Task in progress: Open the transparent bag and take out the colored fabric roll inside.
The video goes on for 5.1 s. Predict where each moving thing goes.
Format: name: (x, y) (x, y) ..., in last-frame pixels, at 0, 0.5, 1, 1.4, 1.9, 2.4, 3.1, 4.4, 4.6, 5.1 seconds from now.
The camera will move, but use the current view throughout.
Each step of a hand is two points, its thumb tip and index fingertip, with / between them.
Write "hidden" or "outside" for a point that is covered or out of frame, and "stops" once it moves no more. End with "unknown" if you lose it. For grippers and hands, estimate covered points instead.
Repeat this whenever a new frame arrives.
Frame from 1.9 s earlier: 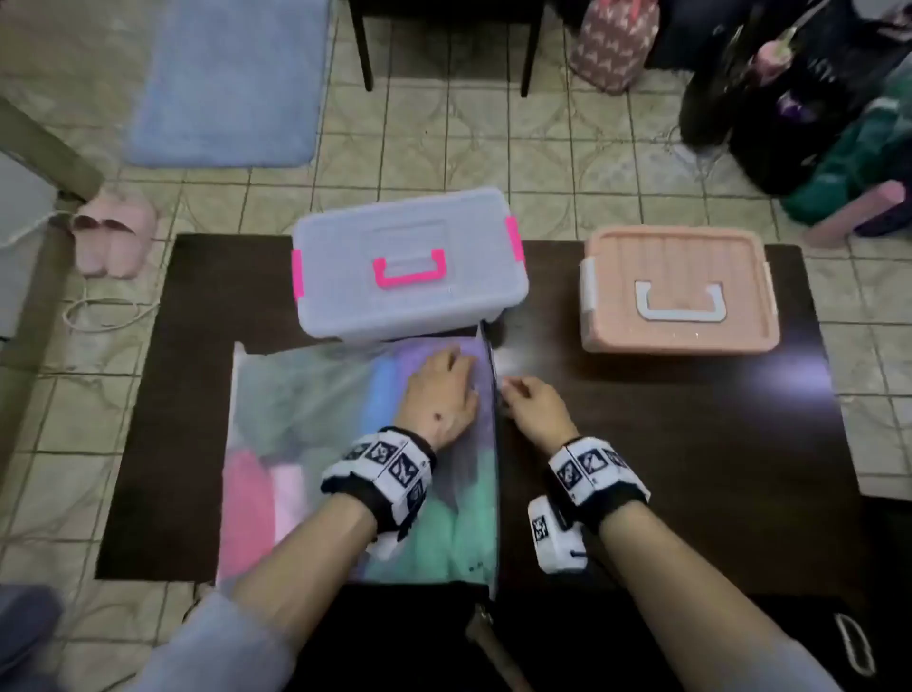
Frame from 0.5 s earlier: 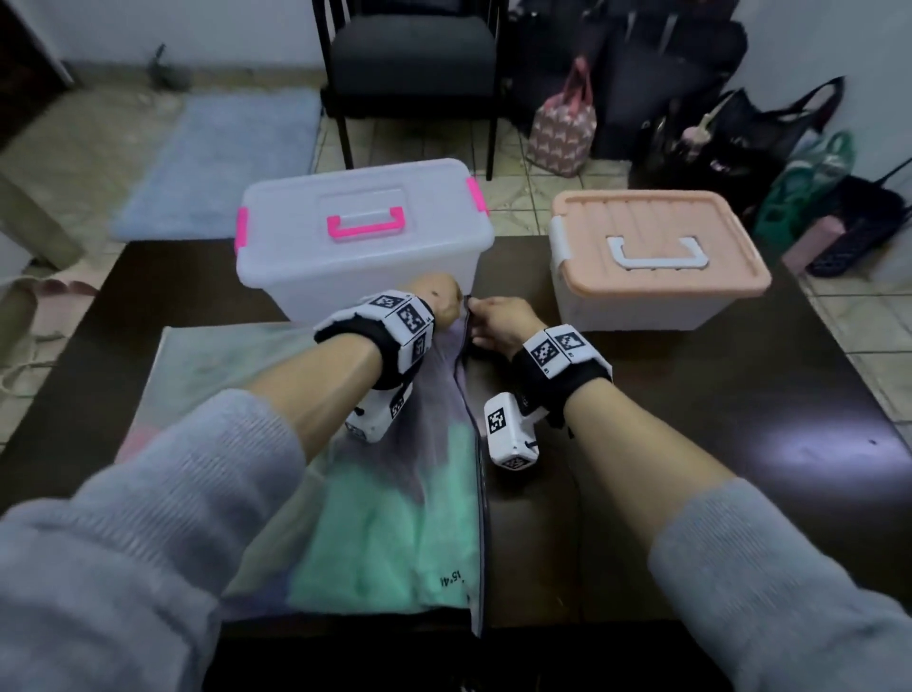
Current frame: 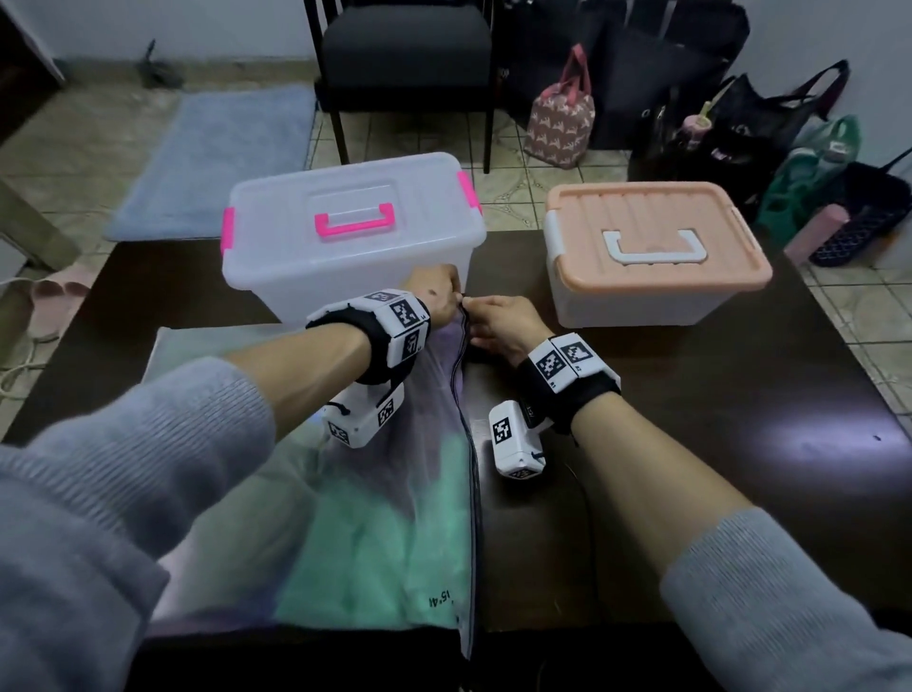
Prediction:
translucent zipper bag: (306, 478) (304, 480) (301, 486) (302, 471) (295, 467) (292, 454) stops
left hand: (455, 291)/(452, 291) (448, 293)/(448, 291) (487, 330)/(456, 335) (466, 356)/(460, 365) (486, 358)/(467, 374) (470, 355)/(462, 358) (468, 357)/(466, 358) (473, 351)/(462, 346) (471, 352)/(462, 351) (481, 331)/(456, 333)
right hand: (459, 299)/(459, 306) (460, 357)/(470, 368) (452, 382)/(465, 396) (467, 386)/(491, 387) (461, 379)/(478, 392) (467, 388)/(483, 399) (469, 378)/(489, 397) (472, 385)/(488, 396) (468, 383)/(486, 397) (470, 364)/(480, 381)

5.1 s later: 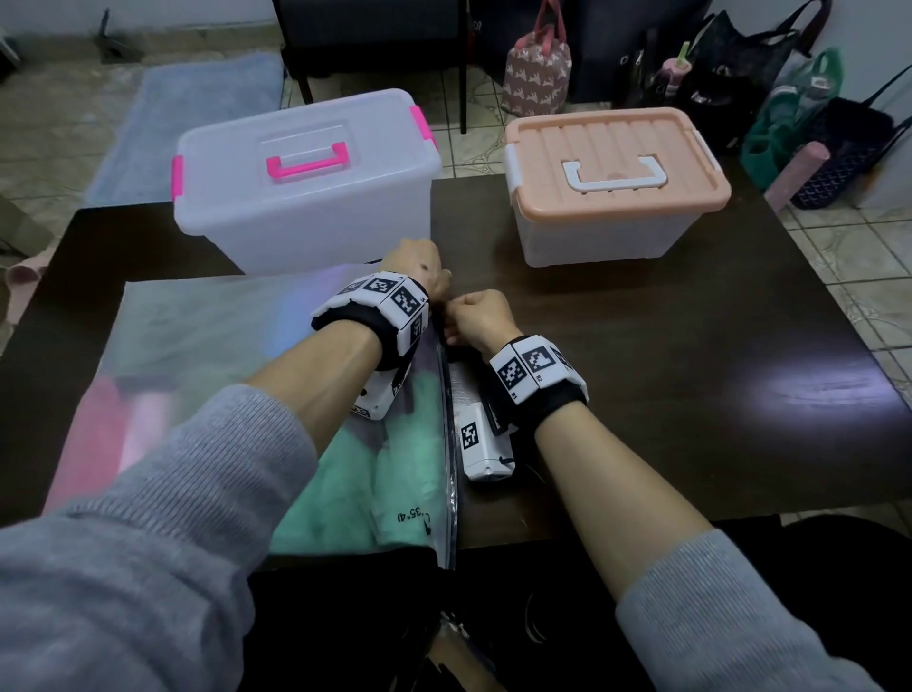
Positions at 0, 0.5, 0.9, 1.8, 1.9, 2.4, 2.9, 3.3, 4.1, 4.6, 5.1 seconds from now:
translucent zipper bag: (256, 399) (257, 403) (254, 396) (266, 410) (267, 409) (263, 412) (258, 405) (260, 411) (245, 421) (245, 432) (230, 416)
left hand: (445, 271)/(422, 276) (427, 273)/(420, 277) (435, 279)/(426, 293) (445, 262)/(433, 277) (446, 262)/(433, 275) (448, 271)/(440, 295) (437, 290)/(428, 301) (437, 290)/(428, 303) (434, 352)/(434, 379) (453, 330)/(443, 366) (364, 292)/(380, 313)
right hand: (435, 304)/(444, 318) (427, 316)/(447, 326) (433, 317)/(453, 326) (470, 324)/(433, 298) (473, 316)/(444, 309) (454, 321)/(447, 303) (429, 322)/(445, 329) (434, 385)/(449, 389) (438, 475)/(446, 480) (437, 540)/(444, 549) (453, 432)/(458, 445)

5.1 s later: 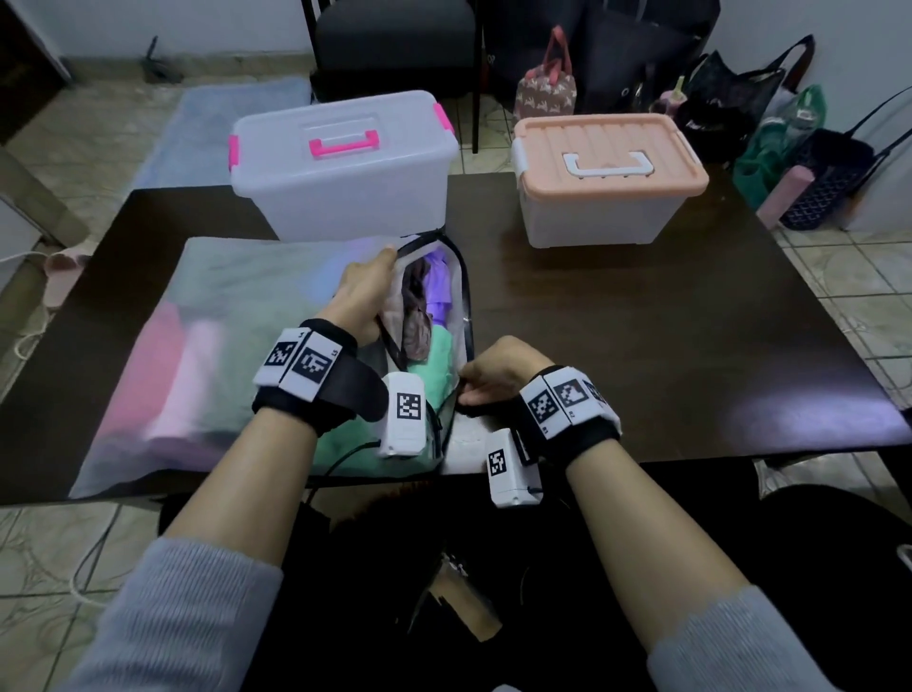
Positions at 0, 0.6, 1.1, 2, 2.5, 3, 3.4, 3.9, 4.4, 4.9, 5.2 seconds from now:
translucent zipper bag: (271, 342) (352, 353) (367, 351) (362, 352) (365, 349) (418, 331) (457, 334) stops
brown fabric roll: (415, 311) (415, 311) (487, 313) (468, 299) (492, 278) (700, 292) (716, 286) (724, 273) (769, 249) stops
purple fabric roll: (437, 285) (437, 285) (437, 285) (437, 285) (437, 285) (437, 285) (437, 285) (437, 285) (588, 272) (595, 278) (640, 263)
left hand: (391, 246)/(403, 266) (396, 251)/(426, 255) (428, 264)/(446, 270) (420, 262)/(452, 269) (439, 242)/(482, 240) (513, 228)/(526, 247) (574, 246)/(575, 256) (560, 244)/(572, 251) (539, 251)/(551, 260) (556, 259)/(574, 267) (558, 259)/(569, 269)
right hand: (461, 378)/(466, 385) (546, 345)/(555, 357) (479, 260)/(482, 268) (417, 237)/(425, 284) (460, 235)/(461, 258) (677, 256)/(719, 270) (687, 253)/(746, 265) (741, 217)/(772, 222) (581, 279)/(600, 282) (565, 268)/(579, 284) (621, 261)/(626, 280)

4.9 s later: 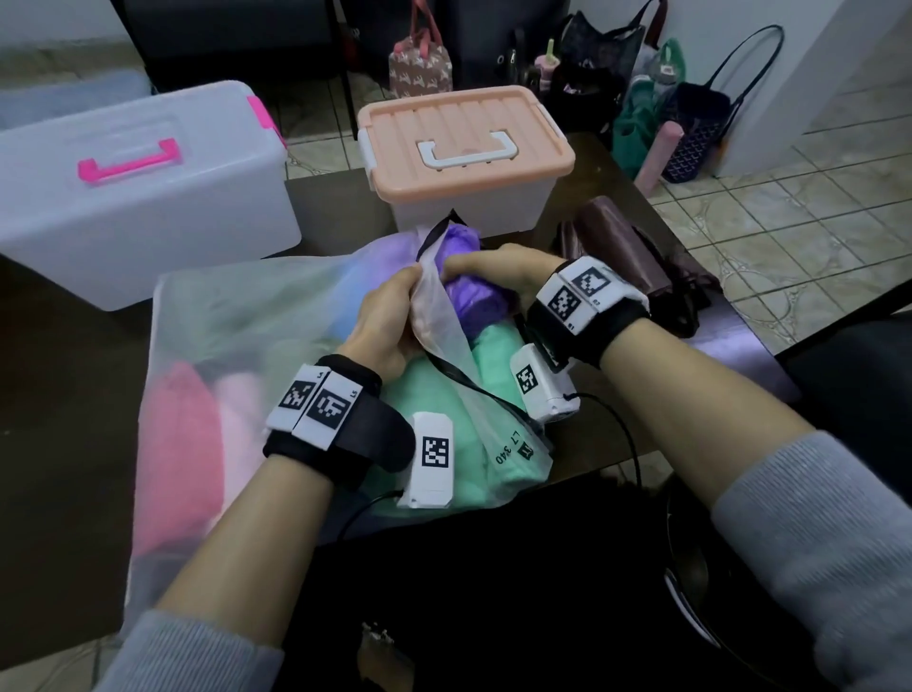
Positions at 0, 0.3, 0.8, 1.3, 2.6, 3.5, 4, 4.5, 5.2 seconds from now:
translucent zipper bag: (314, 378) (319, 375) (316, 380) (318, 385) (313, 397) (317, 398) (318, 394) (302, 393) (305, 396)
purple fabric roll: (470, 285) (509, 267) (592, 232) (569, 250) (546, 285) stops
mint green fabric roll: (502, 382) (502, 382) (502, 382) (502, 382) (673, 269) (679, 358) (693, 345) (705, 380) (705, 380)
mint green fabric roll: (456, 402) (456, 402) (456, 402) (456, 402) (456, 402) (456, 402) (456, 402) (456, 402) (454, 374)
left hand: (422, 270)/(445, 276) (424, 270)/(441, 279) (426, 275)/(437, 287) (424, 262)/(430, 282) (415, 300)/(437, 315) (422, 306)/(436, 319) (424, 306)/(438, 317) (387, 293)/(412, 330) (357, 303)/(396, 325)
right hand: (433, 280)/(457, 292) (488, 266)/(502, 283) (576, 262)/(621, 234) (550, 244)/(603, 233) (661, 202)/(668, 213) (625, 318)/(688, 297) (679, 365)/(693, 306) (468, 345)/(471, 342) (438, 368)/(437, 375)

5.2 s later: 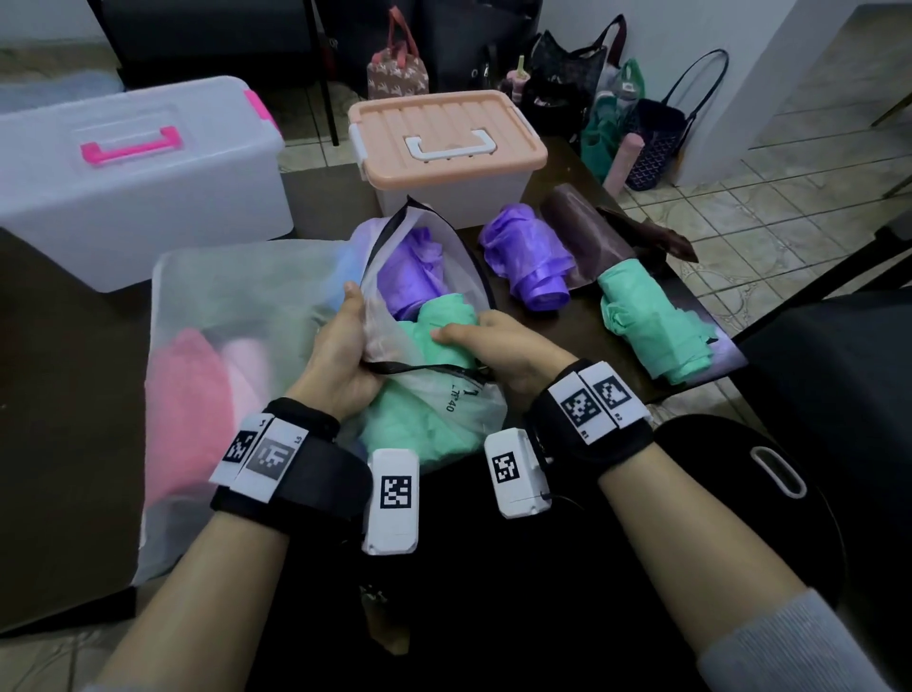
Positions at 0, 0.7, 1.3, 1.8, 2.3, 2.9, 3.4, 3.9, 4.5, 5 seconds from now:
mint green fabric roll: (445, 342) (611, 269) (607, 315) (617, 335) stops
purple fabric roll: (410, 271) (410, 271) (410, 271) (417, 288) (425, 284) (502, 212) (479, 242) (489, 242) (490, 251) (490, 251)
mint green fabric roll: (399, 421) (399, 421) (399, 421) (399, 421) (399, 421) (399, 421) (399, 421) (399, 421) (404, 391) (405, 388)
left hand: (355, 276)/(390, 300) (365, 277)/(387, 297) (369, 278)/(389, 302) (357, 274)/(387, 303) (349, 274)/(385, 300) (346, 275)/(379, 299) (339, 278)/(374, 325) (354, 278)/(388, 305) (349, 295)/(386, 319) (348, 299)/(389, 319)
right hand: (431, 335)/(430, 343) (598, 245)/(639, 204) (572, 321)/(597, 281) (430, 260)/(436, 248) (409, 273)/(444, 267) (488, 243)/(536, 219) (486, 271)/(512, 244) (488, 266)/(526, 237) (391, 368)/(415, 383) (394, 365)/(416, 366)

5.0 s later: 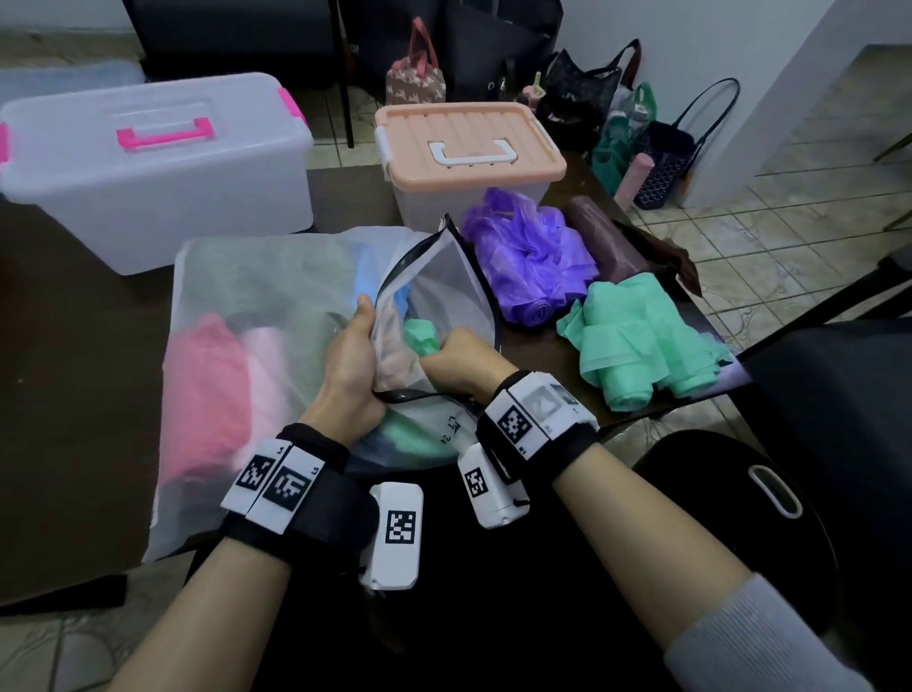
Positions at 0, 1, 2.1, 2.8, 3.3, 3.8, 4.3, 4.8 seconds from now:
translucent zipper bag: (321, 357) (318, 362) (335, 355) (344, 355) (359, 352) (408, 321) (386, 282) hidden
mint green fabric roll: (419, 385) (565, 373) (568, 398) (554, 404) (553, 406) (569, 395) stops
left hand: (368, 295)/(404, 317) (374, 294)/(407, 316) (200, 365)/(150, 386) (168, 382)/(161, 386) (169, 342)/(189, 362) (280, 135)/(294, 190) (206, 82)/(222, 107) unknown
right hand: (408, 363)/(428, 365) (530, 363)/(563, 329) (530, 320)/(528, 274) (513, 319)/(523, 280) (522, 314)/(521, 273) (552, 325)/(532, 286) (540, 334)/(526, 277) (522, 313)/(521, 276)

